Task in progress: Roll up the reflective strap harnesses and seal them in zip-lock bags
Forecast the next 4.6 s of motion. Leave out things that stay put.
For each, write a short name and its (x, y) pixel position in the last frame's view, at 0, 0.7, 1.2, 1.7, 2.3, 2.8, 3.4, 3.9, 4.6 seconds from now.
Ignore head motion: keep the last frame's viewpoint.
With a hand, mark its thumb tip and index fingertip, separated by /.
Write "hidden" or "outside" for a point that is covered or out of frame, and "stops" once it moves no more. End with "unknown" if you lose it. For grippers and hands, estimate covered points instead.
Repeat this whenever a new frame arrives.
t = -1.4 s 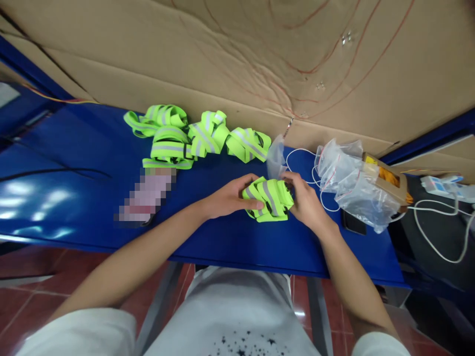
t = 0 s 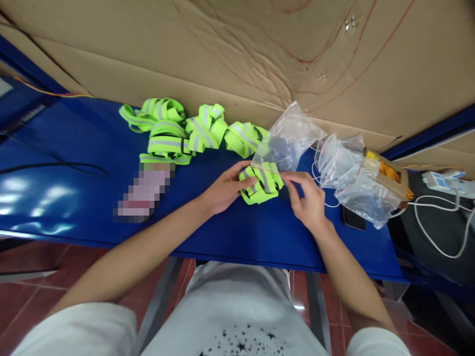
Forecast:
rolled neon green reflective harness: (260, 183) (256, 175) (259, 174) (266, 172) (265, 171) (256, 167) (254, 189) (254, 208) (247, 202)
clear zip-lock bag: (289, 137) (284, 140) (279, 139) (270, 128) (250, 144) (258, 166) (257, 179) (257, 197) (253, 191)
left hand: (260, 178)/(259, 166) (256, 171)/(247, 163) (258, 176)/(243, 168) (266, 182)/(246, 174) (271, 183)/(275, 175) (277, 193)/(278, 191) (266, 191)/(248, 142) (263, 180)/(269, 182) (255, 166)/(263, 174)
right hand: (289, 184)/(281, 180) (274, 184)/(278, 178) (270, 195)/(256, 193) (262, 183)/(264, 171) (268, 184)/(280, 179) (264, 186)/(279, 169) (278, 198)/(282, 165) (283, 182)/(286, 179) (286, 181)/(289, 182)

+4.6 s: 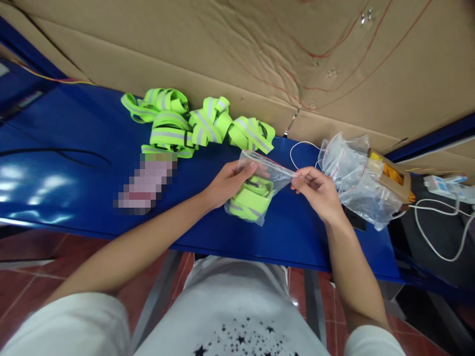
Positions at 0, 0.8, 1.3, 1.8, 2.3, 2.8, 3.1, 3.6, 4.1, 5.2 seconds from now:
rolled neon green reflective harness: (251, 199) (250, 198) (256, 214) (251, 215) (248, 213) (246, 215) (247, 215) (246, 219) (245, 221) (276, 184)
clear zip-lock bag: (257, 188) (256, 187) (261, 205) (257, 204) (254, 202) (252, 205) (252, 206) (251, 210) (250, 213) (282, 175)
left hand: (261, 162)/(268, 171) (253, 158)/(266, 164) (276, 199)/(276, 189) (273, 189)/(275, 186) (260, 168)/(256, 170) (264, 173)/(256, 179) (269, 186)/(265, 184) (272, 190)/(268, 188) (270, 190)/(264, 187) (265, 189)/(263, 161)
right hand: (291, 179)/(293, 180) (286, 183)/(288, 180) (274, 205)/(265, 189) (279, 200)/(277, 184) (277, 191)/(279, 183) (275, 193)/(275, 187) (273, 194)/(275, 191) (273, 192)/(274, 194) (271, 192)/(272, 194) (320, 161)/(314, 159)

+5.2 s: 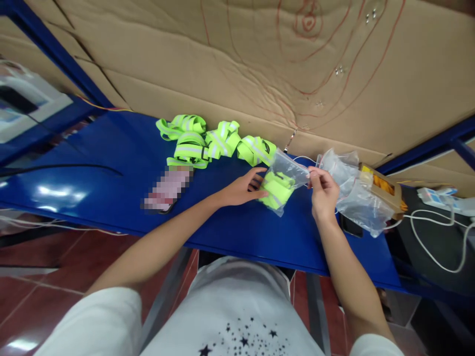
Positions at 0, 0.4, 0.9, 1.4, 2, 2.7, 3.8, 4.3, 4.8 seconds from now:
rolled neon green reflective harness: (277, 191) (295, 175) stops
clear zip-lock bag: (282, 183) (298, 172) (301, 171) stops
neon green reflective harness with black buckle: (256, 150) (261, 152) (259, 150) (250, 184) (256, 208) (265, 214) (260, 232) (268, 247) (272, 236)
left hand: (267, 195)/(266, 172) (257, 166)/(261, 141) (253, 160)/(255, 142) (237, 162)/(243, 164) (257, 225)/(263, 206) (267, 224)/(273, 206) (262, 252)/(263, 232) (283, 232)/(303, 207) (277, 213)/(282, 203)
right hand: (314, 171)/(309, 170) (312, 172)/(313, 166) (301, 177)/(298, 169) (267, 200)/(265, 185) (284, 223)/(288, 204) (309, 233)/(309, 217) (308, 230)/(326, 217) (312, 214)/(299, 218) (304, 208)/(304, 191)

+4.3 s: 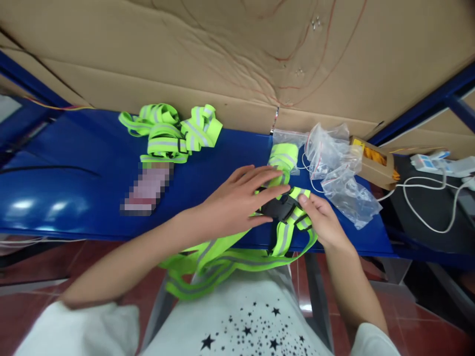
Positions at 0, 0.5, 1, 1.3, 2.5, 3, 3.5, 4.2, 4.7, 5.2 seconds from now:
neon green reflective harness with black buckle: (249, 237) (253, 225) (247, 224) (247, 225) (239, 235) (249, 210) (263, 176) (258, 175) (270, 168) (278, 144)
left hand: (269, 218)/(287, 190) (263, 199)/(267, 189) (257, 201)/(258, 192) (261, 204)/(265, 187) unknown
right hand: (298, 196)/(287, 201) (289, 191)/(289, 173) (262, 209)/(264, 180) (265, 208)/(265, 178) outside/(445, 108) unknown

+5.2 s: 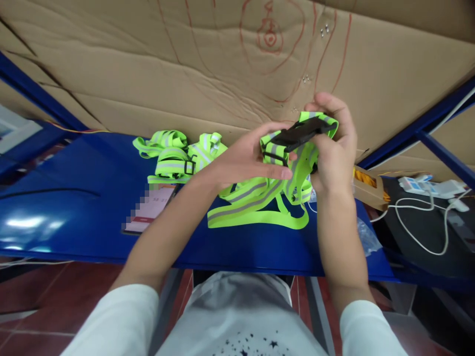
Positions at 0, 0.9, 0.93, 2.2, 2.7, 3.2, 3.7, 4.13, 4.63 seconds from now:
neon green reflective harness with black buckle: (278, 173) (264, 164) (265, 164) (272, 160) (272, 163) (265, 164) (265, 165) (264, 162) (270, 153)
left hand: (294, 178)/(296, 129) (277, 156)/(280, 159) (280, 157)/(282, 158) (295, 162)/(294, 137) (275, 143)/(298, 151) (278, 163)/(283, 148) (277, 165)/(280, 148) (278, 170)/(284, 150) (264, 140)/(287, 154)
right hand: (308, 136)/(313, 101) (285, 154)/(276, 143) (285, 152)/(279, 140) (278, 147)/(286, 123) (293, 149)/(281, 129) (282, 165)/(282, 115) (288, 161)/(274, 127) (275, 147)/(275, 127) (287, 145)/(280, 129)

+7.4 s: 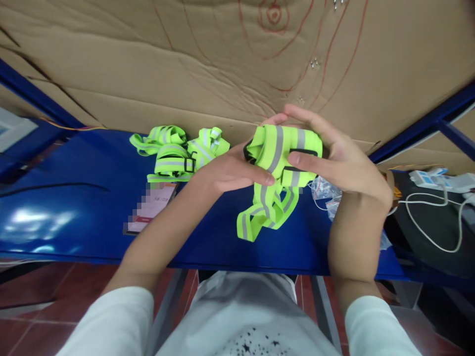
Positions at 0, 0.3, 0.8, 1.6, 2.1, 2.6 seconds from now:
neon green reflective harness with black buckle: (281, 166) (283, 163) (296, 157) (276, 146) (266, 133) (269, 131)
left hand: (277, 185)/(298, 129) (283, 183)/(296, 117) (302, 181)/(312, 165) (270, 157)/(270, 97) (265, 134)/(245, 84) (271, 145)/(265, 67)
right hand: (285, 161)/(279, 114) (283, 157)/(282, 118) (303, 151)/(303, 117) (306, 127)/(291, 96) (260, 169)/(257, 154) unknown

